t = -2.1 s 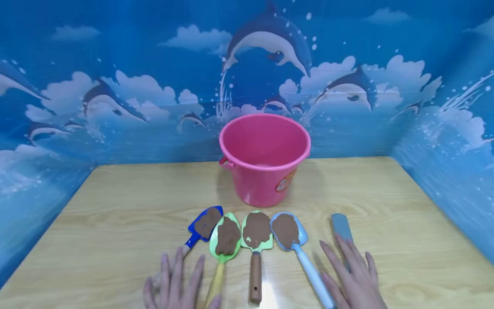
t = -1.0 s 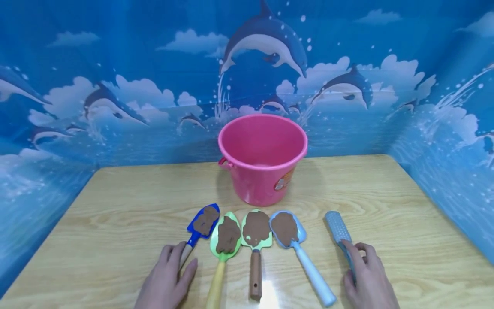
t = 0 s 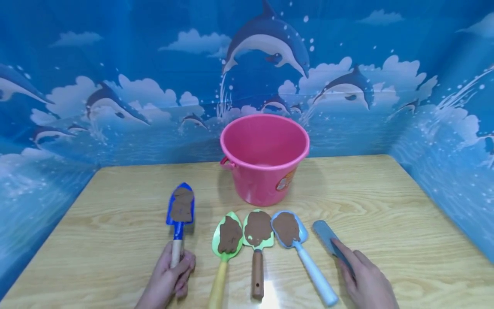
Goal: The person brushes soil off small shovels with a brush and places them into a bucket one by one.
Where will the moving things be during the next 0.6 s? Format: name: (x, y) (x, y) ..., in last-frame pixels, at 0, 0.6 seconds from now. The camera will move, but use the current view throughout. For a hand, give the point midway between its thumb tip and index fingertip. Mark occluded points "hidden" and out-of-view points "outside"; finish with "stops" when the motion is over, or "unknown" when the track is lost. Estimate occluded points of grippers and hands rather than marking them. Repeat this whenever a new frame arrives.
dark blue shovel with wooden handle: (179, 223) (221, 244)
gray-blue brush: (333, 244) (314, 242)
brown clump of soil: (182, 198) (230, 214)
left hand: (190, 254) (227, 276)
right hand: (336, 252) (319, 252)

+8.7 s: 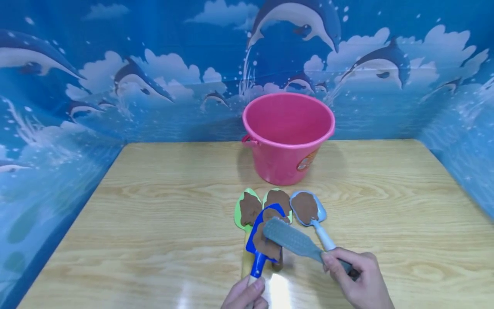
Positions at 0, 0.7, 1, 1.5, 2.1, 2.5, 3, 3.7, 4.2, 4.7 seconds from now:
gray-blue brush: (304, 245) (309, 234) (299, 241) (291, 254) (289, 259) (303, 240) (296, 247) (289, 257) (293, 247) (292, 251)
brown clump of soil: hidden (269, 218) (271, 215) (275, 220) (275, 219) hidden hidden (274, 219) (271, 214) (281, 221)
right hand: (328, 259) (327, 257) (319, 261) (315, 265) (312, 270) (320, 261) (315, 263) (310, 270) (315, 263) (312, 266)

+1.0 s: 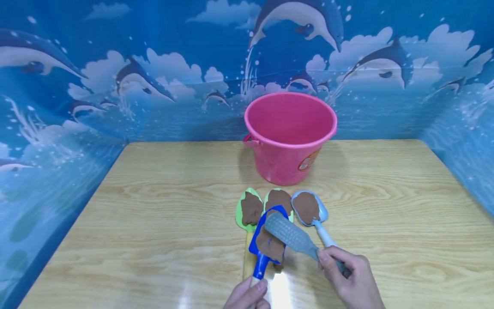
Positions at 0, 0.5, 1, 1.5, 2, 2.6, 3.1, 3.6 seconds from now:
gray-blue brush: (301, 241) (292, 254) (291, 259) (304, 240) (298, 247) (290, 257) (295, 247) (294, 251)
brown clump of soil: (272, 215) (277, 220) (277, 219) hidden hidden (276, 219) (273, 214) (283, 221)
right hand: (320, 261) (317, 265) (314, 271) (321, 261) (317, 263) (312, 270) (317, 263) (313, 266)

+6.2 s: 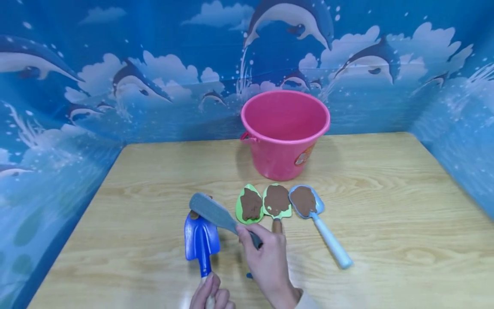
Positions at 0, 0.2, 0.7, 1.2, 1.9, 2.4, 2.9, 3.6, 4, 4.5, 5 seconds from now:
dark blue shovel with wooden handle: (203, 252) (202, 252) (208, 251) (208, 250) (218, 249) (226, 250) (230, 246) (228, 237) (232, 238) (235, 239) (237, 239)
gray-blue brush: (224, 219) (236, 207) (223, 236) (231, 226) (247, 222) (253, 220) (259, 220) (257, 227) (264, 220) (262, 223) (268, 218)
brown clump of soil: (194, 214) (197, 205) (184, 230) (204, 207) stops
left hand: (211, 287) (212, 286) (216, 280) (216, 281) (223, 282) (231, 284) (235, 277) (234, 267) (237, 271) stops
right hand: (237, 231) (243, 225) (239, 247) (247, 239) (260, 239) (265, 241) (270, 241) (276, 244) (279, 240) stops

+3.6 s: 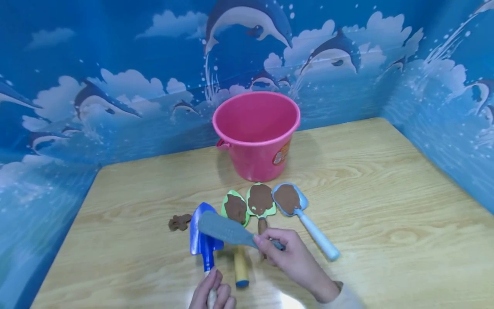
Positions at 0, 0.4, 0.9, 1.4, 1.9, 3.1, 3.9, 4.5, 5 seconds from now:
dark blue shovel with wooden handle: (207, 247) (212, 247) (215, 248) (217, 248) (217, 248) (217, 247) (218, 246) (224, 249) (224, 250)
gray-blue brush: (236, 233) (243, 225) (241, 227) (247, 222) (242, 227) (251, 220) (249, 221) (251, 219) (243, 234)
left hand: (215, 278) (219, 281) (221, 282) (220, 283) (221, 283) (214, 281) (224, 275) (235, 280) (236, 281)
right hand: (257, 247) (260, 243) (260, 244) (262, 241) (257, 243) (264, 236) (265, 235) (267, 234) (263, 242)

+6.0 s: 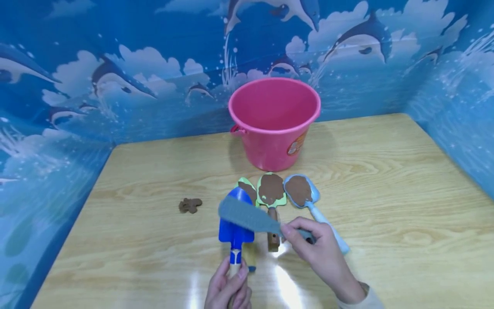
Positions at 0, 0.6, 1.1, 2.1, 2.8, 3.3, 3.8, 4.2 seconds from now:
dark blue shovel with wooden handle: (236, 239) (236, 237) (237, 236) (223, 184) (257, 127) (267, 122) hidden hidden
gray-blue brush: (259, 221) (275, 206) (283, 200) (334, 193) (331, 198) (323, 204) (321, 203) (318, 205)
left hand: (246, 270) (245, 270) (246, 270) (228, 213) (241, 143) (252, 126) (258, 124) (256, 117)
right hand: (282, 233) (293, 224) (299, 219) (349, 214) (349, 219) (339, 222) (339, 222) (335, 224)

